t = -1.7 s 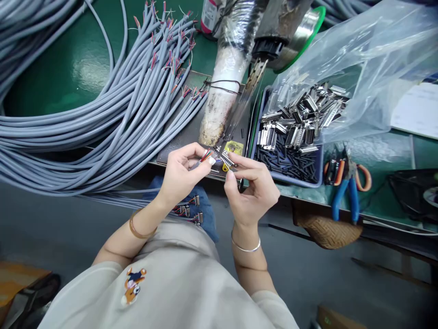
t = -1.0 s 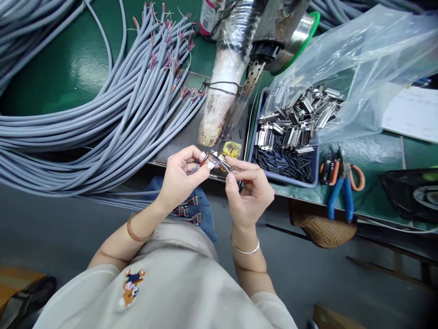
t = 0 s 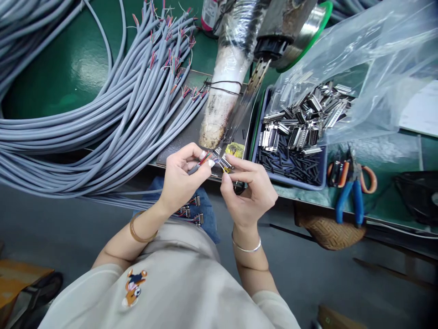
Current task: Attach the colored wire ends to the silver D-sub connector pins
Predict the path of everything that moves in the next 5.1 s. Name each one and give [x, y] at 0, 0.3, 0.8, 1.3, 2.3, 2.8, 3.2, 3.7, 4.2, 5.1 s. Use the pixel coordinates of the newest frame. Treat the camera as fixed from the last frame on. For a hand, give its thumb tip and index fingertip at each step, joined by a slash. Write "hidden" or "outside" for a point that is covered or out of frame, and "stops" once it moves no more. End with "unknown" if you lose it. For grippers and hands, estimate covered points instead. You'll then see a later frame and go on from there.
silver D-sub connector: [223, 162] [221, 165] [221, 160] [222, 164] [225, 163] [224, 162] [222, 165] [218, 184] stops
gray cable with colored wire ends: [197, 166] [197, 168] [197, 167] [198, 168] [199, 168] [200, 167] [200, 169] [201, 182] [204, 189] [199, 193]
left hand: [218, 164]/[208, 166] [215, 168]/[207, 168] [217, 164]/[204, 168] [216, 167]/[208, 171] [215, 164]/[214, 169] [216, 163]/[212, 167] [215, 168]/[209, 172] [213, 186]/[212, 176] [217, 196]/[213, 190] [206, 195]/[203, 194]
right hand: [223, 174]/[225, 180] [225, 177]/[226, 182] [224, 172]/[225, 178] [221, 175]/[224, 180] [221, 168]/[226, 175] [221, 167]/[225, 175] [219, 171]/[222, 182] [225, 180]/[227, 185] [219, 183]/[217, 189] [213, 198]/[211, 199]

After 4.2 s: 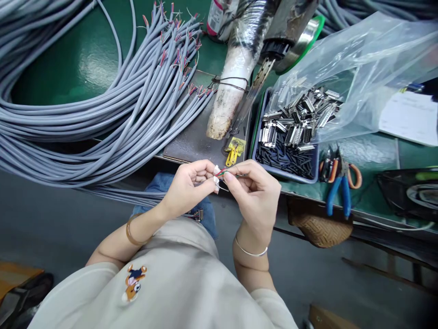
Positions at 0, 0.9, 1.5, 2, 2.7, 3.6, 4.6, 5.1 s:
silver D-sub connector: [224, 175] [226, 174] [223, 175] [230, 175] [223, 161] [226, 150] [225, 150] [226, 154]
gray cable with colored wire ends: [211, 177] [206, 181] [208, 181] [208, 173] [209, 167] [210, 155] [208, 155] [209, 160]
thin solder wire: hidden hidden hidden [259, 162] hidden [254, 116] [256, 115] hidden
left hand: [223, 183]/[219, 178] [213, 182]/[209, 182] [224, 194]/[215, 179] [227, 178]/[211, 174] [225, 169]/[214, 167] [225, 154]/[214, 156] [227, 153]/[213, 154] [226, 159]/[211, 160]
right hand: [225, 171]/[223, 177] [219, 185]/[219, 184] [226, 177]/[226, 181] [271, 182]/[275, 174] [226, 172]/[229, 175] [227, 159]/[231, 162] [224, 161]/[227, 165] [266, 170]/[285, 161]

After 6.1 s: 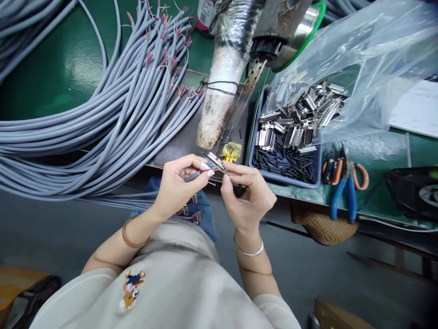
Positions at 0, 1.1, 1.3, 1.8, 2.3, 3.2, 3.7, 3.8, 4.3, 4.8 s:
silver D-sub connector: [216, 162] [218, 158] [217, 159] [214, 157] [215, 158] [214, 158] [225, 184] [227, 189] [223, 188] [218, 182]
gray cable with colored wire ends: [201, 172] [198, 165] [198, 166] [195, 166] [196, 166] [195, 165] [204, 182] [206, 187] [206, 194] [202, 189]
left hand: [215, 174]/[210, 174] [213, 167]/[207, 167] [213, 169]/[208, 167] [212, 167]/[206, 167] [214, 166]/[205, 165] [213, 166]/[203, 165] [226, 194]/[210, 184] [224, 195]/[210, 180] [215, 199]/[213, 203] [211, 196]/[208, 189]
right hand: [222, 177]/[224, 183] [221, 168]/[224, 174] [221, 169]/[223, 176] [220, 167]/[221, 173] [218, 167]/[222, 175] [216, 168]/[219, 175] [222, 191]/[227, 194] [226, 188]/[233, 193] [225, 182]/[230, 190] [221, 193]/[219, 182]

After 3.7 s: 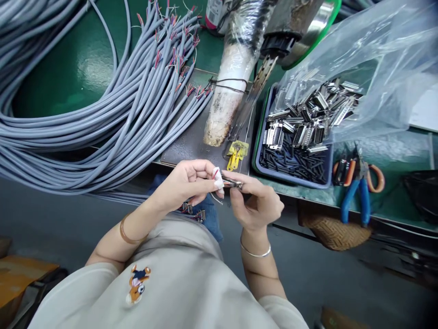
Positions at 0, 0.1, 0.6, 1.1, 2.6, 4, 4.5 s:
silver D-sub connector: [232, 182] [234, 187] [230, 185] [225, 180] [222, 172] [229, 166] [223, 160]
gray cable with colored wire ends: [211, 179] [213, 184] [213, 191] [208, 186] [207, 177] [211, 171] [208, 168]
thin solder wire: hidden hidden hidden [262, 160] hidden [260, 119] [260, 117]
left hand: [233, 191]/[217, 182] [231, 191]/[217, 177] [221, 196]/[219, 201] [217, 193]/[215, 187] [223, 181]/[207, 179] [229, 174]/[219, 172] [221, 171]/[213, 168]
right hand: [228, 188]/[234, 192] [233, 186]/[240, 191] [232, 180]/[237, 188] [228, 191]/[226, 180] [232, 186]/[233, 185] [231, 173]/[236, 176] [228, 174]/[230, 177]

